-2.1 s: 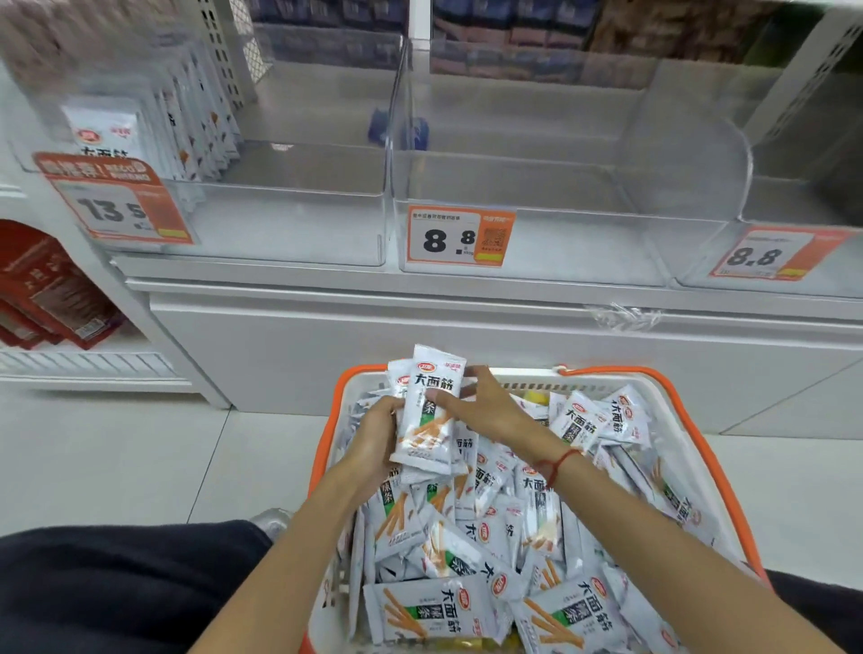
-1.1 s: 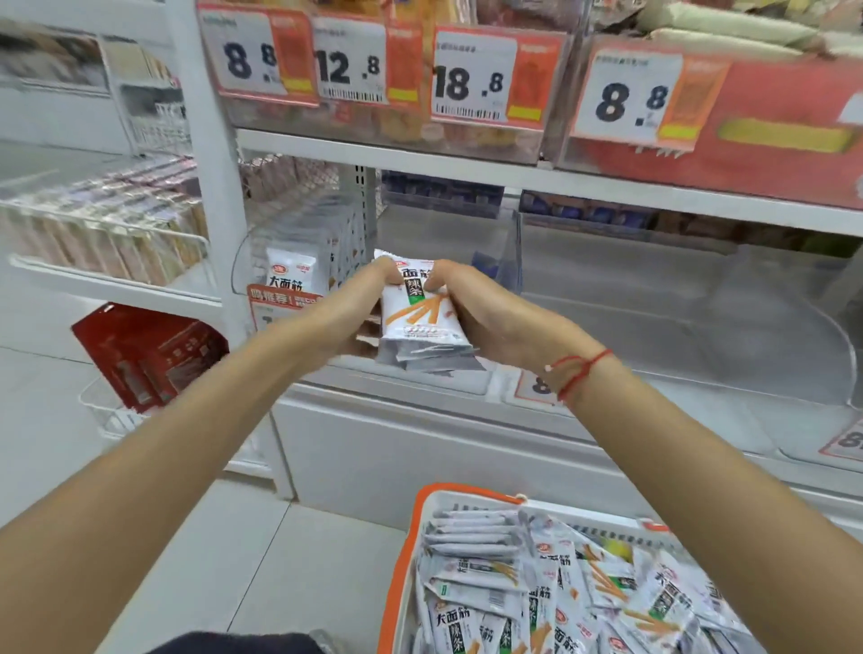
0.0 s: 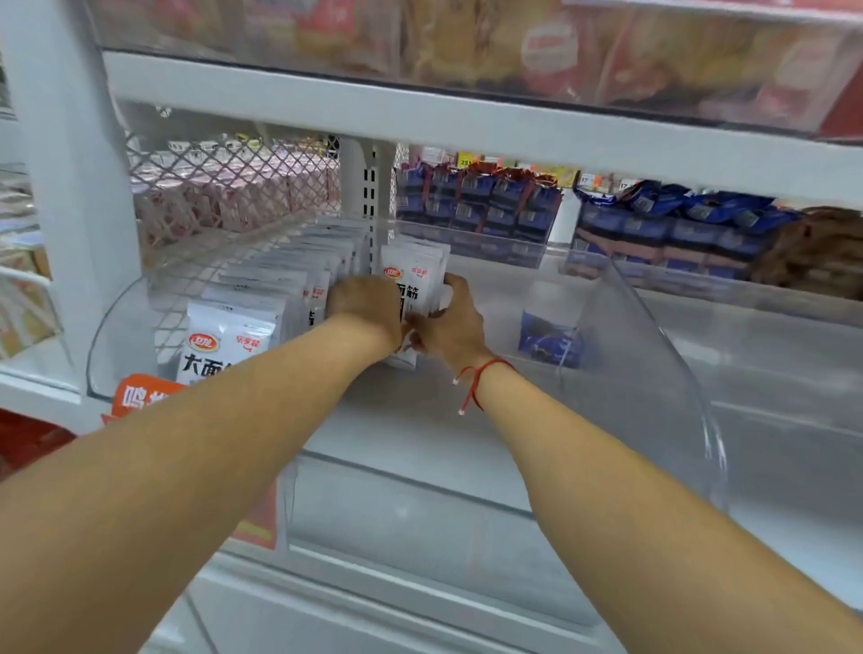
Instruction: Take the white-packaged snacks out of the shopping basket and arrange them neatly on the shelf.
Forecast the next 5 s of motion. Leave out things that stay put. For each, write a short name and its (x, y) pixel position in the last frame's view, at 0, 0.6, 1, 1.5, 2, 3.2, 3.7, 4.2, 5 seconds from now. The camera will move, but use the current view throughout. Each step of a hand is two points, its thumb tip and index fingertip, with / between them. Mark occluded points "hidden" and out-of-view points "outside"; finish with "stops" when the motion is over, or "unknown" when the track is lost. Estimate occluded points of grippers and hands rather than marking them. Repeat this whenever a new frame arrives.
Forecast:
stack of white snack packets: (411, 294) (405, 295) (406, 292) (401, 297) (390, 295) stops
left hand: (397, 314)/(374, 313) (380, 295)/(389, 278) (379, 292)/(393, 281) (383, 299)/(391, 283) (447, 389)/(474, 354) outside outside outside outside
right hand: (402, 312)/(434, 281) (402, 329)/(431, 311) (395, 335)/(423, 315) (415, 345)/(426, 322) (543, 426)/(502, 408) outside outside outside outside

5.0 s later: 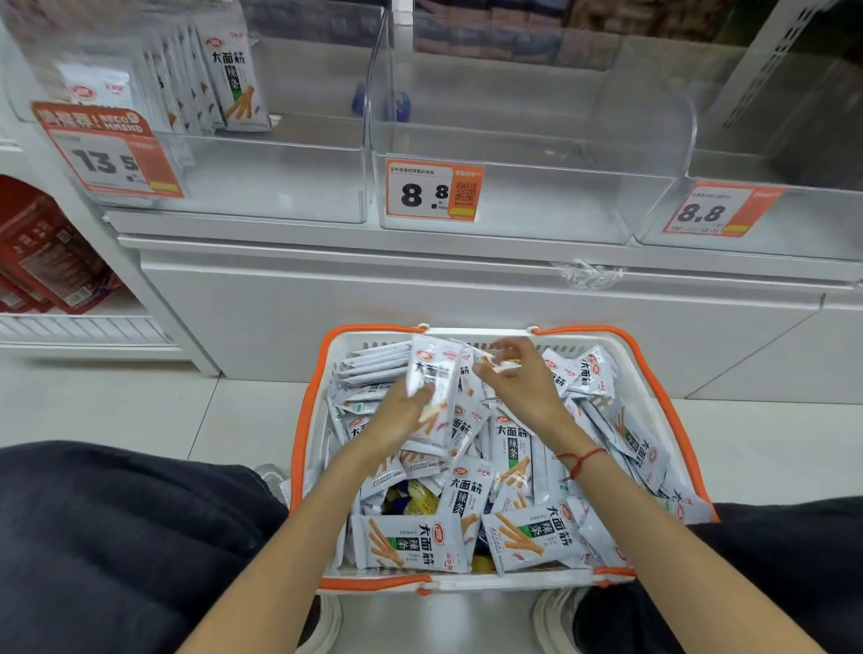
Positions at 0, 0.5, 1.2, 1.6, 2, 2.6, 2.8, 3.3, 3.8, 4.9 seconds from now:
stack of white snack packets: (431, 392) (408, 387) (415, 390) (416, 395) (455, 407) (424, 383) (426, 386) (412, 389) (418, 368) (230, 48)
left hand: (435, 386)/(435, 377) (399, 380)/(417, 383) (407, 377)/(411, 377) (412, 377)/(408, 378) (461, 384)/(470, 403) (426, 376)/(425, 381) (433, 372)/(419, 375) (412, 375)/(398, 376) (399, 355)/(427, 357) (213, 36)/(232, 61)
right hand: (474, 364)/(489, 348) (467, 491)/(482, 446) (477, 474)/(487, 464) (484, 373)/(480, 364) (473, 359)/(480, 350) (548, 400)/(574, 423) (531, 395)/(546, 412) (488, 366)/(490, 355) (419, 365)/(433, 351) (235, 28)/(238, 52)

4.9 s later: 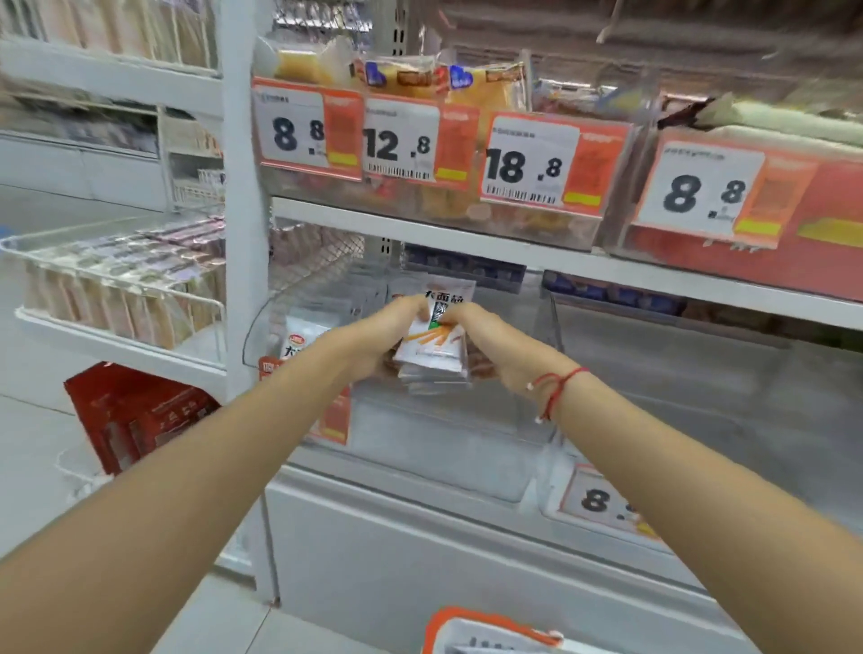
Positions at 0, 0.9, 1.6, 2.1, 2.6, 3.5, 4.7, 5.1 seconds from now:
stack of white snack packets: (436, 330) (410, 328) (401, 329) (396, 329) (398, 330) (409, 349) stops
left hand: (427, 322)/(437, 343) (384, 319)/(393, 303) (379, 340)/(404, 337) (373, 345)/(399, 343) (377, 344)/(390, 343) outside outside outside
right hand: (445, 317)/(442, 334) (410, 330)/(419, 320) (391, 340)/(421, 332) (410, 375)/(422, 316) (425, 363)/(425, 373) outside outside outside

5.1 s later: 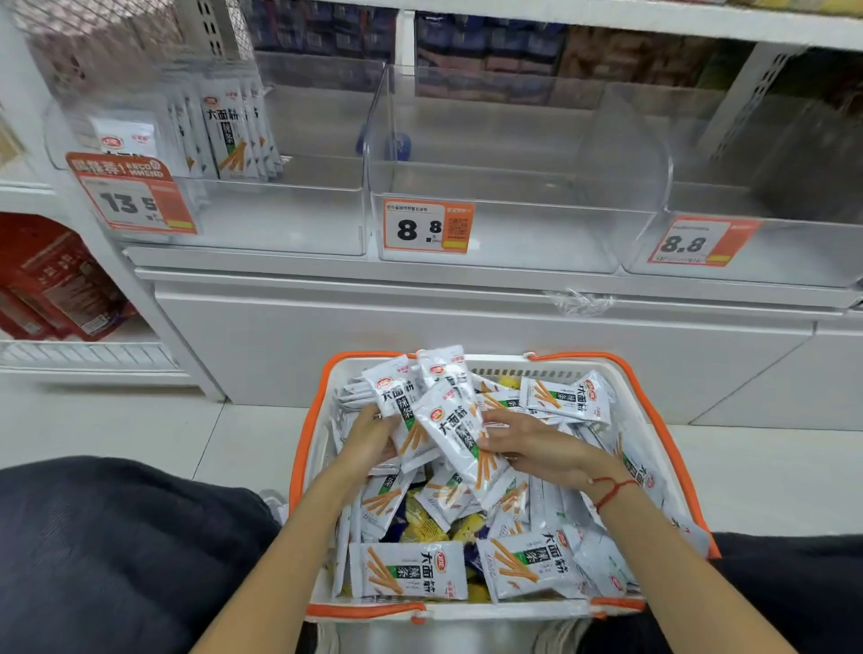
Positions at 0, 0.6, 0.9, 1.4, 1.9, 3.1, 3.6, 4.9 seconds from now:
stack of white snack packets: (429, 415) (442, 425) (442, 415) (434, 442) (434, 421) (429, 428) (385, 399) (239, 141)
left hand: (396, 416)/(409, 409) (417, 410)/(421, 403) (414, 407)/(420, 401) (435, 422)/(427, 422) (423, 420)/(432, 424) (426, 415)/(448, 417) (373, 391)/(391, 392) (221, 125)/(239, 127)
right hand: (477, 445)/(470, 422) (454, 424)/(457, 416) (467, 409)/(474, 405) (440, 444)/(450, 440) (494, 479)/(522, 474) (433, 413)/(445, 400) (454, 408)/(446, 416) (245, 166)/(256, 149)

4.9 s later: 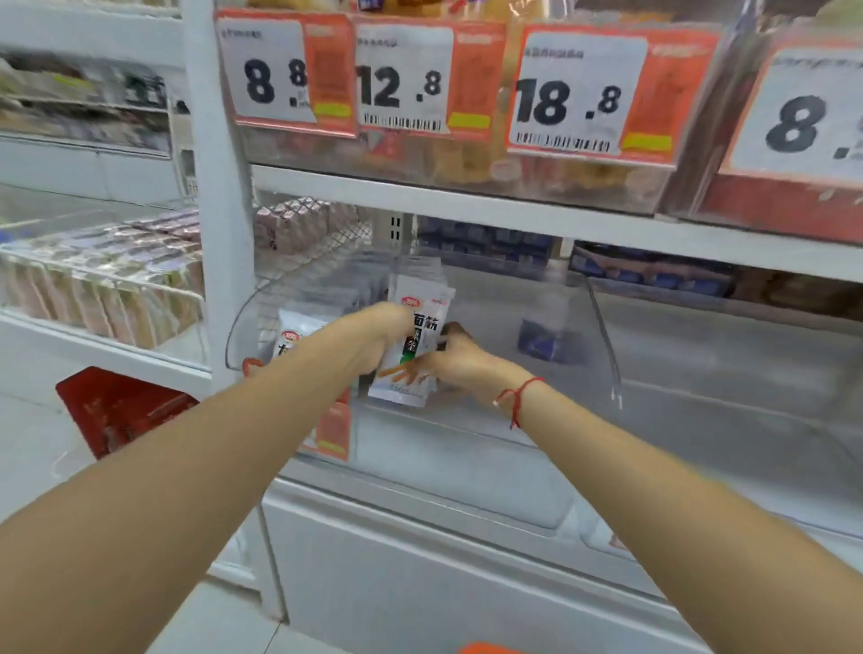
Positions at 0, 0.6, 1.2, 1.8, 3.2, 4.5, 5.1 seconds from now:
stack of white snack packets: (411, 340) (402, 341) (393, 339) (389, 335) (395, 347) stops
left hand: (404, 328)/(419, 330) (380, 309)/(394, 273) (380, 356)/(398, 270) (374, 313)/(391, 311) outside outside outside
right hand: (413, 370)/(426, 348) (396, 361)/(416, 337) (387, 377)/(426, 309) (390, 367)/(416, 336) outside outside outside

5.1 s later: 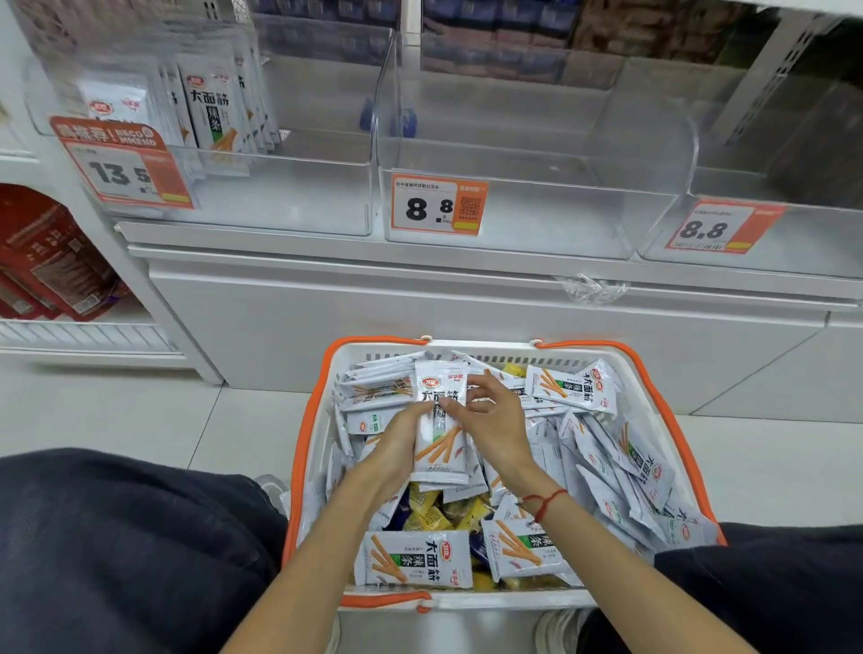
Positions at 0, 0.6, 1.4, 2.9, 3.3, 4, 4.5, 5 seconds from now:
stack of white snack packets: (440, 421) (411, 403) (408, 410) (387, 360) (284, 182) (216, 86) (209, 128) (207, 124)
left hand: (438, 394)/(439, 402) (406, 393)/(421, 385) (399, 379)/(418, 391) (379, 350)/(402, 340) (276, 179)/(312, 185) (215, 97)/(214, 92) (206, 133)/(159, 47) (188, 132)/(191, 47)
right hand: (441, 392)/(454, 378) (461, 480)/(471, 457) (420, 431)/(425, 391) (405, 367)/(405, 328) (304, 199)/(302, 200) (233, 108)/(236, 116) (220, 144)/(243, 129) (219, 149)/(255, 119)

